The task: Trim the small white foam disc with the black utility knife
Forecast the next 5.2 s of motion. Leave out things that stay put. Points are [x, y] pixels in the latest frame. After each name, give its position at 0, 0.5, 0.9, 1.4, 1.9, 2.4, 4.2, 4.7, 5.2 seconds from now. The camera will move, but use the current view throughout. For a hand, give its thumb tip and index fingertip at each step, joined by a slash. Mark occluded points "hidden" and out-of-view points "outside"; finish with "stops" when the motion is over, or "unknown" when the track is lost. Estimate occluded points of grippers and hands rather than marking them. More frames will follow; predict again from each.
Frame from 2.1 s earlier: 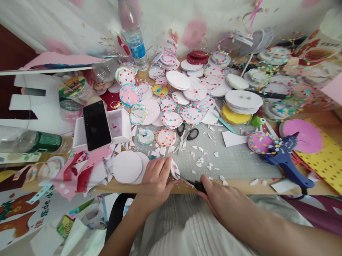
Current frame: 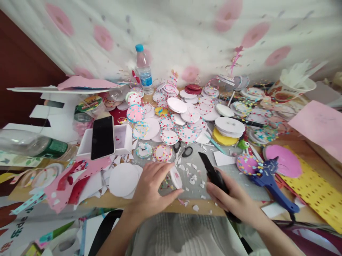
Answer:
small white foam disc with colorful beads: [175, 178] [179, 184] [178, 186] [176, 181] [167, 180] [168, 181] [152, 173] [176, 188] [177, 188]
black utility knife: [217, 182] [194, 175] [189, 176] [193, 175] [201, 202] [202, 203] [227, 214] [194, 180] [195, 182]
left hand: [180, 187]/[176, 165] [189, 192]/[183, 168] [180, 181]/[186, 180] [174, 176]/[180, 171] [178, 196]/[163, 168] [179, 200]/[162, 170] [163, 180]/[158, 158] [183, 201]/[185, 171] [177, 199]/[187, 176]
right hand: [206, 182]/[207, 185] [186, 176]/[186, 176] [180, 178]/[183, 178] [185, 174]/[187, 179] [196, 206]/[189, 202] [197, 206]/[190, 198] [221, 205]/[217, 210] [183, 182]/[185, 182] [183, 183]/[185, 184]

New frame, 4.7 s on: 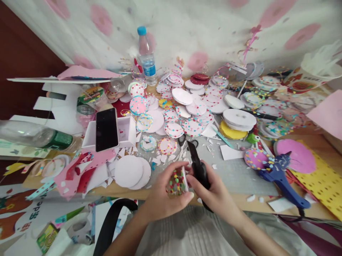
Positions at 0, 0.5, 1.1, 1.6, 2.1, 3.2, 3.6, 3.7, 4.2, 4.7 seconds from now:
small white foam disc with colorful beads: [181, 181] [181, 180] [171, 172] [171, 175] [179, 188] [181, 177] [173, 180] [169, 175] [169, 177] [173, 182]
black utility knife: [200, 174] [200, 175] [223, 183] [214, 180] [206, 173] [199, 182] [196, 179] [200, 177] [198, 180] [202, 201]
left hand: [188, 194]/[190, 165] [182, 192]/[192, 169] [172, 170]/[178, 164] [172, 174]/[176, 168] [182, 178]/[195, 179] [184, 192]/[178, 161] [180, 195]/[171, 167] [176, 185]/[167, 163] [173, 184]/[169, 165] [179, 193]/[170, 178]
right hand: [188, 175]/[191, 175] [188, 176]/[190, 177] [212, 176]/[211, 176] [204, 174]/[206, 176] [191, 175]/[193, 169] [188, 181]/[191, 179] [185, 176]/[187, 176] [188, 173]/[189, 174] [197, 183]/[190, 178] [199, 204]/[186, 192]

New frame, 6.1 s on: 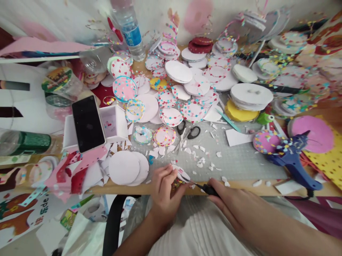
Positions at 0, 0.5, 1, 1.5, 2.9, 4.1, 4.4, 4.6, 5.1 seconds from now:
small white foam disc with colorful beads: [180, 174] [181, 175] [179, 175] [183, 181] [173, 177] [176, 168] stops
black utility knife: [211, 191] [212, 190] [210, 189] [210, 187] [193, 169] [206, 188] stops
left hand: [187, 181]/[180, 173] [187, 182]/[180, 173] [184, 181]/[177, 173] [191, 184]/[186, 177] [181, 188]/[179, 166] [180, 178]/[172, 165] stops
right hand: [212, 195]/[208, 193] [211, 195]/[208, 193] [208, 194]/[206, 192] [210, 192]/[211, 194] [182, 168]/[185, 166] [202, 190]/[196, 186] [202, 191]/[197, 186] [205, 191]/[198, 186] [206, 191]/[199, 183]

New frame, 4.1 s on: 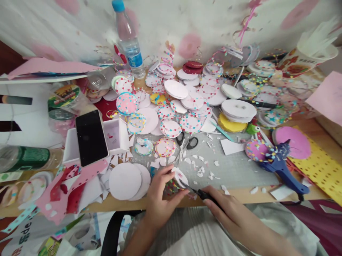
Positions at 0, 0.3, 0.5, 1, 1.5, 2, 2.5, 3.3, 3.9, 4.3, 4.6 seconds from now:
small white foam disc with colorful beads: [179, 178] [179, 178] [179, 178] [179, 177] [181, 173] [180, 172] [180, 172] [179, 173] [181, 174] [177, 170] [179, 171]
black utility knife: [208, 198] [207, 197] [207, 196] [208, 196] [214, 192] [207, 188] [208, 189] [206, 186] [208, 187] [203, 181] [206, 182]
left hand: [183, 189]/[175, 176] [183, 189]/[175, 176] [184, 189]/[175, 177] [184, 188]/[176, 176] [184, 180]/[178, 170] [184, 178]/[178, 168] [184, 178]/[178, 168] [183, 178]/[176, 169] [187, 179]/[180, 170] [181, 173]/[173, 163] [186, 183]/[175, 162]
right hand: [205, 200]/[198, 197] [205, 201]/[199, 197] [208, 202]/[200, 197] [209, 201]/[201, 194] [218, 195]/[208, 193] [209, 193]/[202, 192] [209, 193]/[203, 191] [206, 189]/[201, 187] [207, 189]/[205, 189] [201, 184]/[200, 183] [205, 186]/[202, 186]

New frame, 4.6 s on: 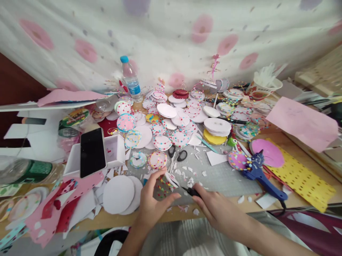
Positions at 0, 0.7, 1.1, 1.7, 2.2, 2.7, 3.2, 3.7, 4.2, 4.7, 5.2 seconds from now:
small white foam disc with colorful beads: [169, 181] [171, 178] [170, 177] [160, 171] [171, 185] [172, 185] [170, 187] [165, 182] [169, 185] [168, 183] [165, 178]
black utility knife: [194, 193] [192, 194] [192, 191] [204, 170] [213, 174] stops
left hand: [175, 192]/[165, 173] [180, 189]/[167, 165] [179, 186]/[168, 162] [170, 182]/[161, 156] [185, 203]/[175, 164] [177, 185]/[179, 171] [166, 178]/[176, 173] [163, 179]/[167, 166] [176, 201]/[168, 166] [185, 204]/[167, 163] [179, 197]/[165, 160]
right hand: [194, 197]/[192, 198] [192, 200]/[192, 195] [192, 198]/[190, 190] [200, 173]/[204, 169] [174, 176]/[175, 186] [174, 179]/[181, 190] [174, 176]/[178, 188] [173, 181]/[172, 181] [179, 185]/[174, 179] [179, 188]/[172, 183] [177, 181]/[170, 179]

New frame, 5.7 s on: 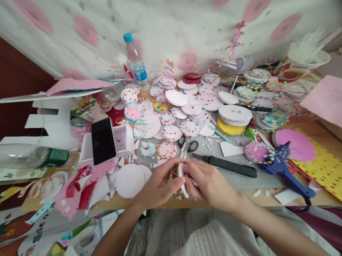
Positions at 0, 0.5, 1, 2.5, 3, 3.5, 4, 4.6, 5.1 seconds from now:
small white foam disc with colorful beads: [182, 180] [182, 180] [173, 172] [178, 183] [179, 182] [183, 182] [185, 181] [182, 180] [179, 178]
black utility knife: [228, 165] [228, 165] [216, 161] [209, 205] [214, 204] [218, 200] [219, 197] [214, 193] [209, 188]
left hand: [184, 179]/[188, 161] [181, 176]/[187, 164] [174, 181]/[173, 164] [182, 193]/[170, 182] [186, 190]/[174, 184] [189, 189]/[182, 183] [190, 187]/[184, 180] [188, 187]/[180, 179] [184, 184]/[174, 178]
right hand: [184, 175]/[185, 182] [190, 175]/[191, 178] [213, 165]/[213, 155] [205, 209]/[191, 195] [210, 207]/[195, 191] [214, 203]/[201, 191] [215, 198]/[201, 188] [209, 194]/[197, 184] [204, 190]/[193, 180]

